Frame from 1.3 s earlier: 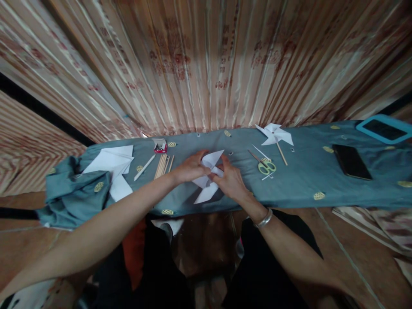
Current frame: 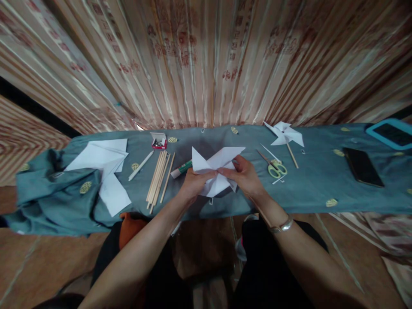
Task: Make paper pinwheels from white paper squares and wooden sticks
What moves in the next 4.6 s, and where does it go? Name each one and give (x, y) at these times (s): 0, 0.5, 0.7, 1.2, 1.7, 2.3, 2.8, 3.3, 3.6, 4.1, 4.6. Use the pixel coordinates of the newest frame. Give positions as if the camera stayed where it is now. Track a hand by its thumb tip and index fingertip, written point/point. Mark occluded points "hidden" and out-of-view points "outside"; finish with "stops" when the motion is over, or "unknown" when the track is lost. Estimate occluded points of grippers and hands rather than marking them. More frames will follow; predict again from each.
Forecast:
large white paper pinwheel: (217, 171) (211, 168) (212, 168) (218, 172) (219, 174) (218, 174) (215, 172) (198, 168) (121, 139) (76, 140) (91, 138)
left hand: (218, 173)/(214, 169) (211, 170)/(207, 167) (214, 171)/(210, 168) (219, 173)/(213, 170) (219, 176)/(214, 174) (217, 176)/(213, 173) (215, 173)/(211, 172) (197, 169)/(195, 168) (122, 142)/(116, 140) (80, 144)/(67, 137) (94, 142)/(83, 134)
right hand: (217, 171)/(222, 158) (227, 169)/(224, 161) (224, 172)/(222, 163) (224, 174)/(222, 171) (220, 175)/(221, 166) (218, 175)/(221, 165) (215, 172)/(217, 164) (201, 167)/(204, 159) (196, 156)/(196, 155) (160, 144)/(160, 148) (157, 146)/(155, 142)

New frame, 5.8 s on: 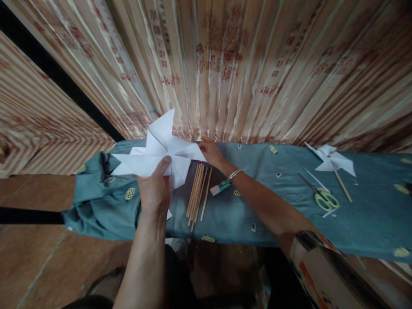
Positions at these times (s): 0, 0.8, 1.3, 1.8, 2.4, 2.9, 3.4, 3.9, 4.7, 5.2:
large white paper pinwheel: (168, 153) (176, 154) (179, 153) (178, 154) (186, 153) (237, 173) (246, 177) (246, 179) (251, 182) (256, 185)
small metal thumbtack: hidden (223, 159) hidden hidden hidden hidden (262, 205) (268, 206) (278, 208) (283, 207)
left hand: (171, 157)/(161, 150) (179, 157)/(169, 149) (182, 156)/(173, 152) (181, 156)/(172, 150) (189, 156)/(180, 150) (240, 174)/(231, 170) (252, 179)/(243, 175) (251, 180)/(242, 177) (257, 183)/(247, 179) (262, 187)/(251, 182)
right hand: (198, 150)/(195, 152) (223, 160)/(221, 162) (216, 162)/(213, 165) (216, 165)/(212, 165) (228, 162)/(225, 164) (265, 205)/(260, 205) (265, 205)/(263, 203) (267, 206)/(265, 208) (282, 208)/(281, 210) (281, 211)/(277, 216)

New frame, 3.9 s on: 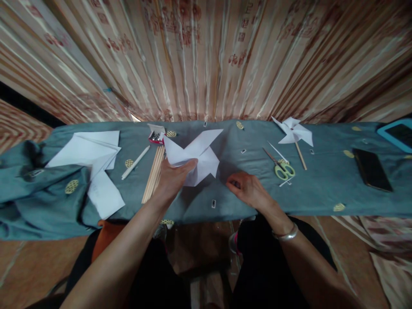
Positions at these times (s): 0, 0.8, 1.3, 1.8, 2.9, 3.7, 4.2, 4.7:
large white paper pinwheel: (196, 158) (203, 161) (207, 163) (220, 172) (219, 178) stops
small metal thumbtack: (228, 184) (237, 185) (235, 183) (232, 179) (222, 179) stops
left hand: (200, 158)/(194, 156) (207, 161)/(201, 158) (211, 164)/(204, 161) (223, 173)/(216, 169) (223, 178)/(215, 174) (223, 180)/(216, 172) (222, 181)/(215, 175) (222, 182)/(215, 177)
right hand: (228, 184)/(226, 187) (241, 184)/(240, 186) (239, 187)/(236, 192) (234, 181)/(233, 181) (225, 181)/(225, 180) (224, 181)/(224, 181) (223, 181)/(223, 181) (221, 181)/(222, 180)

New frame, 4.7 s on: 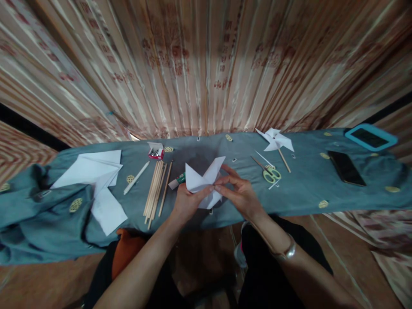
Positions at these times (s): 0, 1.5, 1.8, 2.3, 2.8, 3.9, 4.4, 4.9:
left hand: (215, 188)/(209, 184) (213, 189)/(210, 184) (213, 188)/(210, 183) (212, 186)/(210, 184) (212, 183)/(210, 181) (211, 183)/(210, 191) stops
right hand: (214, 187)/(216, 186) (214, 188)/(221, 166) (214, 187)/(220, 167) (214, 185)/(222, 170) (214, 181)/(222, 169) (213, 181)/(219, 170) (212, 182)/(217, 173) (212, 183)/(217, 173)

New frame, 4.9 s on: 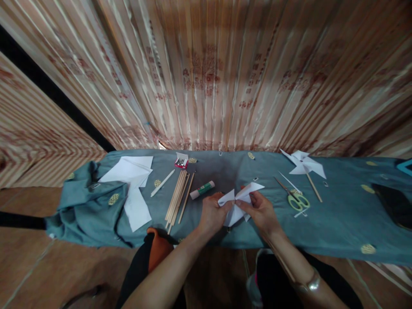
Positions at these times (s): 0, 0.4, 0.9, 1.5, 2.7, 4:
large white paper pinwheel: (235, 201) (234, 201) (234, 197) (235, 197) (234, 201) (227, 211)
left hand: (232, 202)/(231, 208) (233, 201)/(231, 209) (237, 198)/(234, 201) (237, 200)/(235, 202) (237, 203)/(231, 201) (230, 214)/(224, 211)
right hand: (236, 200)/(240, 190) (236, 200)/(239, 193) (237, 196)/(241, 188) (237, 196)/(242, 189) (235, 203)/(239, 194) (228, 212)/(230, 197)

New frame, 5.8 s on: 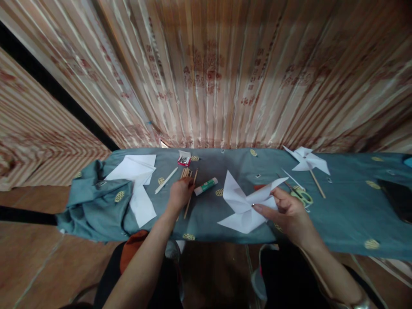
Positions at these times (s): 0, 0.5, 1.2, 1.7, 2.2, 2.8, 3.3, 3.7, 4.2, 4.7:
large white paper pinwheel: (252, 205) (254, 216) (261, 215) (268, 221) (267, 219) (261, 212) (245, 203) (235, 204) (230, 214) (230, 217)
small metal thumbtack: (252, 205) hidden hidden hidden hidden (261, 212) (245, 202) (235, 203) (230, 214) (231, 217)
wooden stick: (191, 193) (190, 191) (234, 219) (236, 218) (237, 218) (227, 227) (220, 234) (218, 249) (230, 267) (227, 267)
left hand: (192, 186)/(195, 186) (198, 182)/(197, 180) (247, 217)/(244, 218) (248, 218)/(245, 223) (247, 216)/(246, 221) (247, 219)/(237, 230) (240, 220)/(238, 217) (233, 223)/(231, 219) (235, 237)/(232, 235) (234, 240)/(231, 237)
right hand: (253, 205)/(253, 193) (256, 217)/(256, 203) (278, 215)/(274, 203) (282, 218)/(273, 211) (280, 220)/(275, 208) (268, 212)/(268, 197) (247, 203)/(246, 194) (236, 204)/(234, 196) (231, 216)/(229, 209) (232, 217)/(230, 212)

